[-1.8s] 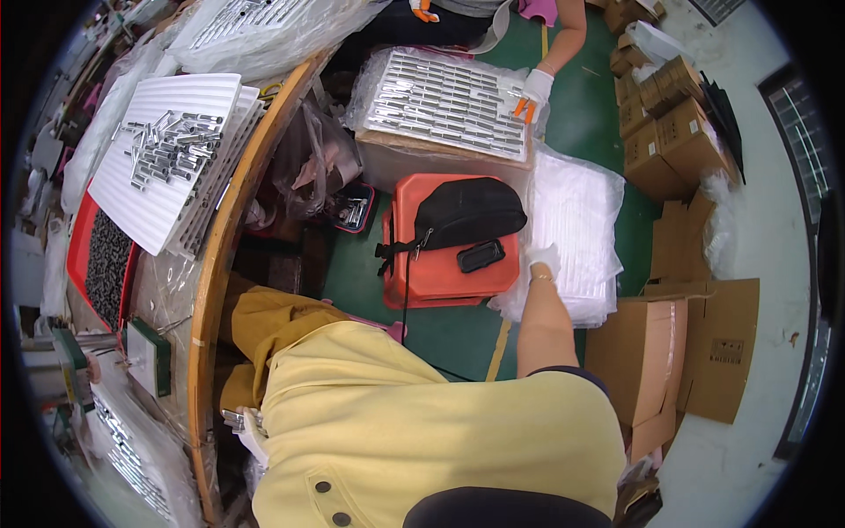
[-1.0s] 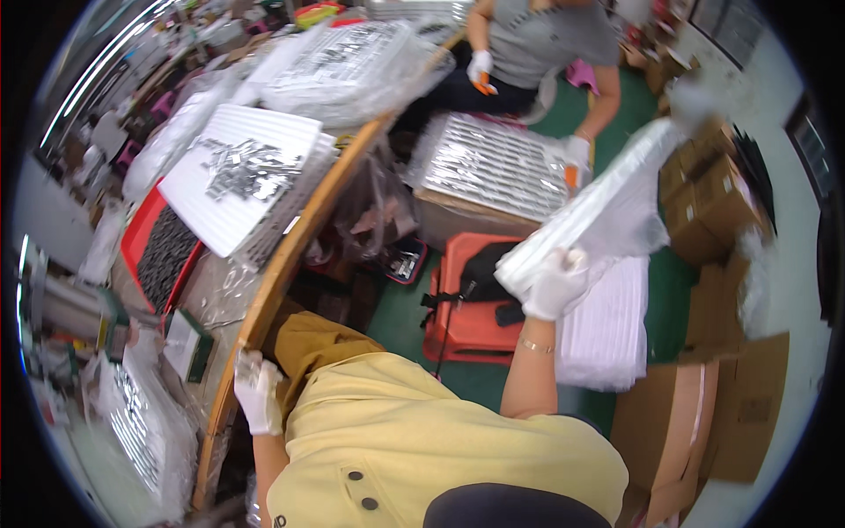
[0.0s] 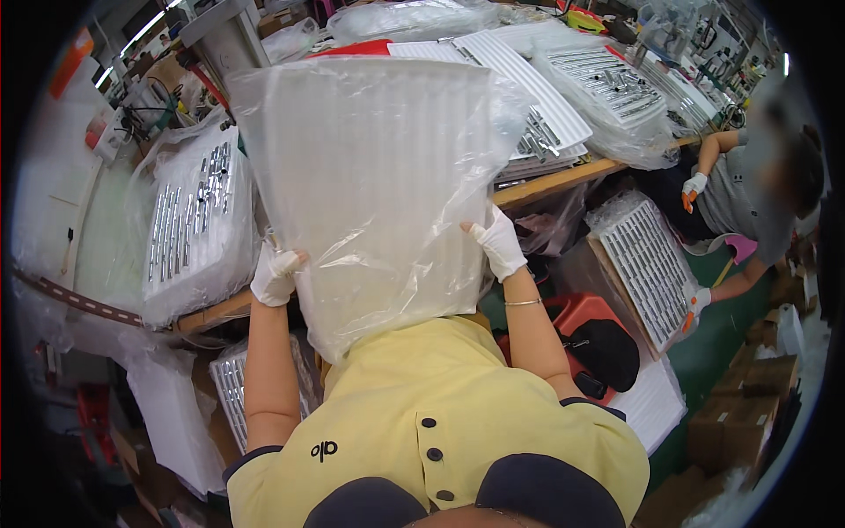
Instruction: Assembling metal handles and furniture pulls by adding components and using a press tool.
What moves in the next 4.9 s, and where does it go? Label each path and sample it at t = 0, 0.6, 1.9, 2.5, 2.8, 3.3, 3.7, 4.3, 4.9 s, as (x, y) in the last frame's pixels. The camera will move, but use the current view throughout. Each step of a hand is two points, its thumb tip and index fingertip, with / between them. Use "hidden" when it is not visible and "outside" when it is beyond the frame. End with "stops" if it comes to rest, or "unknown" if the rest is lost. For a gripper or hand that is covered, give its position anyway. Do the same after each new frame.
white grooved foam tray in a plastic bag: (379, 198) (269, 229) (240, 445) (283, 420) (278, 417) (274, 420) (280, 421) (269, 416) (264, 424)
bunch of short chrome handles: (271, 240) (202, 296) outside (234, 413) (256, 388) (257, 395) (297, 449) (268, 360) (257, 368)
left hand: (294, 254)/(294, 226) (229, 291)/(225, 274) outside (254, 416)/(245, 414) (273, 392)/(264, 388) (278, 399)/(270, 398) (319, 448)/(311, 452) (291, 360)/(276, 364) (267, 366)/(253, 371)
right hand: (462, 225)/(468, 199) (471, 242)/(459, 205) (209, 395)/(212, 383) (285, 372)/(298, 369) (294, 387)/(318, 385) (282, 368)/(310, 358) (305, 348)/(316, 352) (299, 347)/(302, 332) (314, 337)/(312, 330)

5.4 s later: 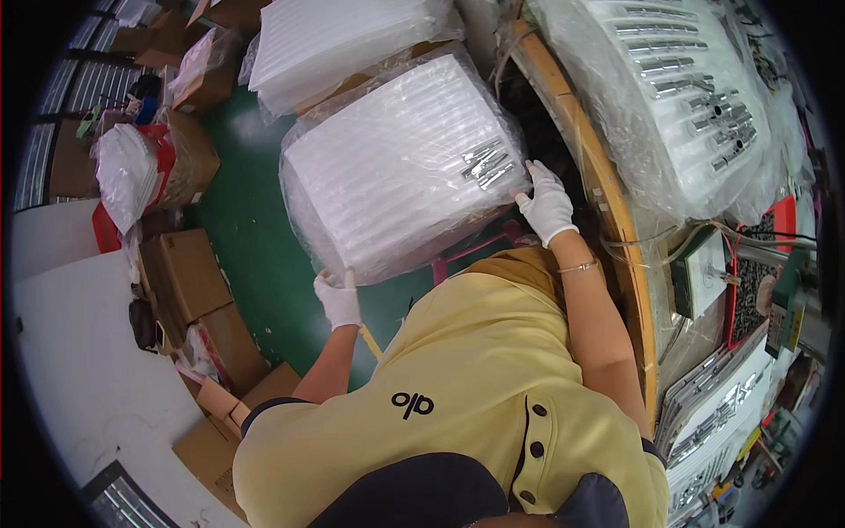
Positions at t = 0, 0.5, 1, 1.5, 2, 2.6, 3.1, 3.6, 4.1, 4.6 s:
white grooved foam tray in a plastic bag: (400, 165) (396, 164) (397, 163) (429, 165) stops
curved metal tweezers: (674, 340) (674, 340) (674, 340) (674, 340) (674, 340) (674, 340) (674, 340) (674, 340) (679, 329) (693, 346)
left hand: (347, 271)/(326, 272) (344, 264)/(339, 271) (334, 278)/(329, 258) (416, 198)/(415, 164) (449, 183)/(444, 163) (440, 164)/(431, 159) (470, 150)/(451, 125) (460, 159)/(448, 133) (439, 138)/(418, 116) (680, 115)/(680, 95)
right hand: (517, 193)/(531, 165) (505, 195)/(517, 170) (506, 198)/(508, 172) (523, 214)/(528, 200) (574, 307)/(577, 295) (576, 309)/(580, 297) (578, 312)/(581, 301) (595, 325)/(601, 311) (673, 352)/(676, 353) (688, 356)/(691, 353)

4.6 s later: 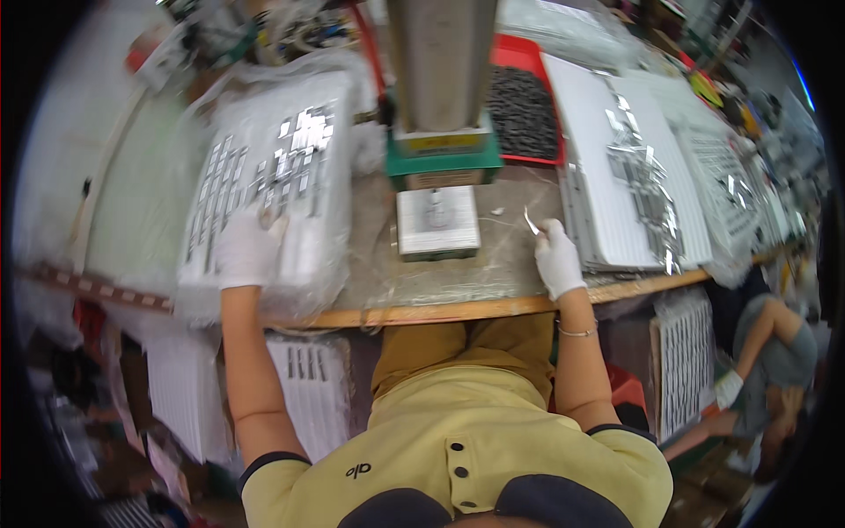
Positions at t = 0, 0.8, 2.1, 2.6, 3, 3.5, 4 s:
curved metal tweezers: (533, 224) (505, 148) (680, 270) (687, 269) (518, 262) (453, 199) (428, 201)
chrome handle tube: (265, 218) (410, 275) (517, 261) (520, 264) (479, 268) (429, 202) (360, 212)
short silver metal sleeve: hidden hidden (669, 265) (683, 268) (516, 267) hidden hidden
left hand: (275, 227)/(263, 217) (416, 287)/(417, 269) (522, 278)/(523, 261) (519, 276)/(522, 257) (486, 275)/(487, 259) (439, 210)/(422, 189) (377, 218)/(377, 211)
right hand: (540, 234)/(542, 226) (505, 150)/(506, 150) (664, 269)/(679, 273) (679, 267)/(684, 266) (534, 266)/(538, 250) (457, 215)/(465, 204) (426, 214)/(433, 198)

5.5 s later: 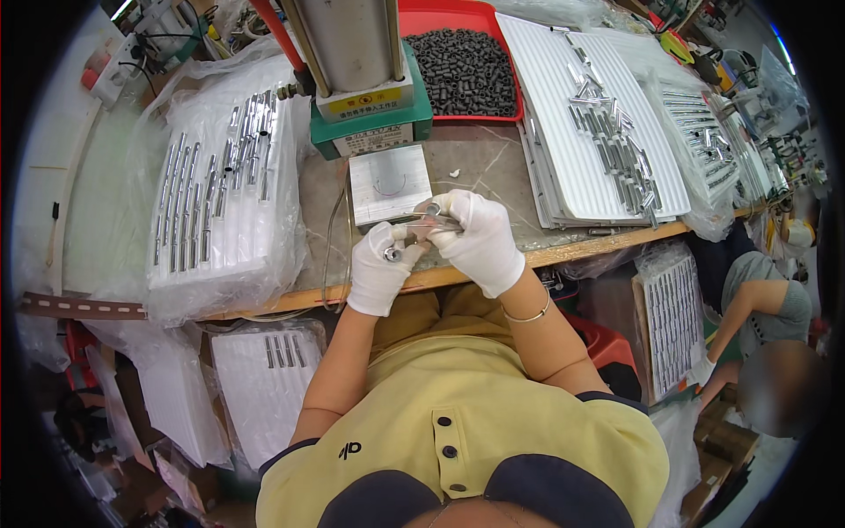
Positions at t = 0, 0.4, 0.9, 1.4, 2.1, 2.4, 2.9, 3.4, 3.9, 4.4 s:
curved metal tweezers: (425, 219) (395, 190) (391, 178) (476, 157) (483, 116) (458, 210) (501, 233) (507, 236) (525, 220) (642, 185)
chrome handle tube: (393, 251) (363, 253) (249, 193) (292, 214) (362, 245) (392, 234) (432, 246) (442, 249) (426, 242) (433, 236)
chrome handle tube: hidden hidden hidden (248, 185) (391, 225) (418, 217) (460, 231) (471, 234) (456, 229) (459, 221)
left hand: (421, 250)/(417, 232) (388, 246)/(373, 227) (257, 194)/(243, 189) (262, 196)/(250, 190) (389, 239)/(383, 227) (415, 229)/(410, 215) (457, 239)/(456, 229) (468, 245)/(465, 234) (459, 243)/(455, 230) (462, 237)/(457, 223)
right hand: (421, 230)/(425, 214) (397, 206)/(401, 187) (388, 193)/(398, 172) (478, 162)/(485, 159) (492, 127)/(489, 126) (475, 216)/(468, 212) (516, 242)/(511, 235) (528, 246)/(519, 238) (545, 239)/(546, 236) (638, 192)/(641, 182)

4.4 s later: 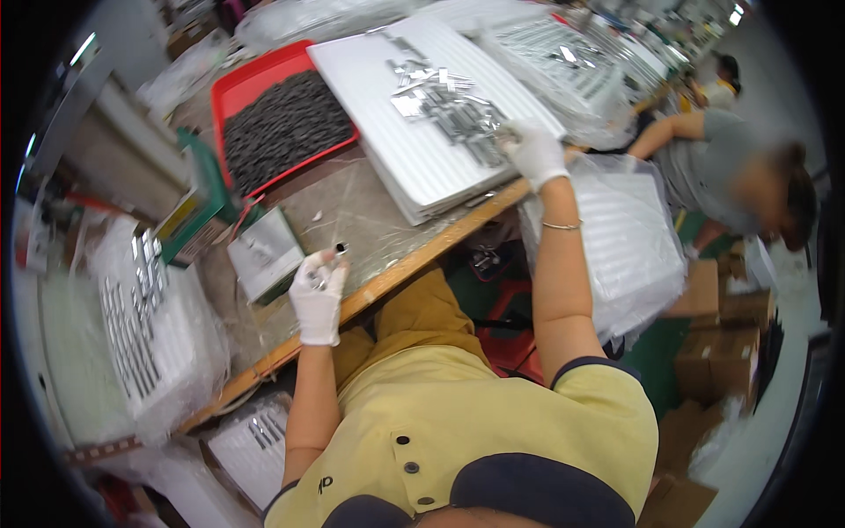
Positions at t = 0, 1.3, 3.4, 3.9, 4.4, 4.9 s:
curved metal tweezers: (504, 133) (270, 228) (337, 145) (330, 140) (347, 255) (504, 139)
chrome handle tube: (335, 255) (259, 243) hidden hidden hidden hidden
chrome handle tube: hidden hidden (143, 324) (184, 315) (328, 266) (347, 257)
left hand: (344, 267)/(335, 257) (253, 243)/(245, 236) (160, 333)/(150, 335) (206, 325)/(195, 312) (332, 277)/(322, 267) (357, 265)/(349, 251)
right hand: (503, 141)/(503, 131) (265, 242)/(263, 224) (342, 148)/(346, 142) (335, 137)/(334, 136) (368, 251)/(362, 247) (495, 152)/(510, 151)

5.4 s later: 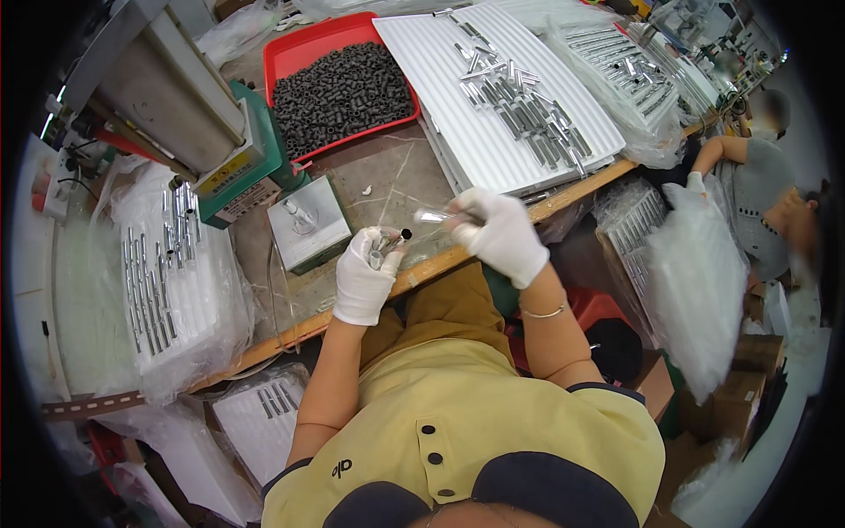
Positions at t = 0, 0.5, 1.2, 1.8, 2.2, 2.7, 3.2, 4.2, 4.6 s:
curved metal tweezers: (452, 210) (373, 241) (316, 194) (353, 216) (369, 220) (372, 225) (367, 237) hidden hidden
chrome handle tube: (376, 257) (350, 275) (329, 274) (310, 273) (337, 280) (338, 285) (339, 291) (344, 262) (348, 284)
chrome handle tube: hidden hidden hidden hidden hidden hidden (345, 274) (348, 256) (356, 279)
chrome handle tube: (397, 240) (366, 258) (277, 221) (333, 256) (351, 267) (360, 267) (355, 270) (354, 253) (364, 274)
short silver metal sleeve: (432, 216) (388, 247) hidden hidden hidden hidden hidden hidden hidden
left hand: (400, 251)/(392, 239) (374, 263)/(362, 255) (284, 221)/(268, 211) (334, 273)/(331, 262) (367, 274)/(356, 266) (362, 274)/(363, 259) (356, 261)/(366, 264) (369, 258)/(380, 248) (376, 298)/(377, 293)
right hand: (450, 225)/(453, 211) (387, 251)/(393, 237) (305, 216)/(309, 198) (334, 249)/(328, 228) (351, 254)/(354, 250) (353, 245)/(367, 227) (358, 230)/(365, 211) (344, 317)/(330, 253) (321, 252)/(332, 194)

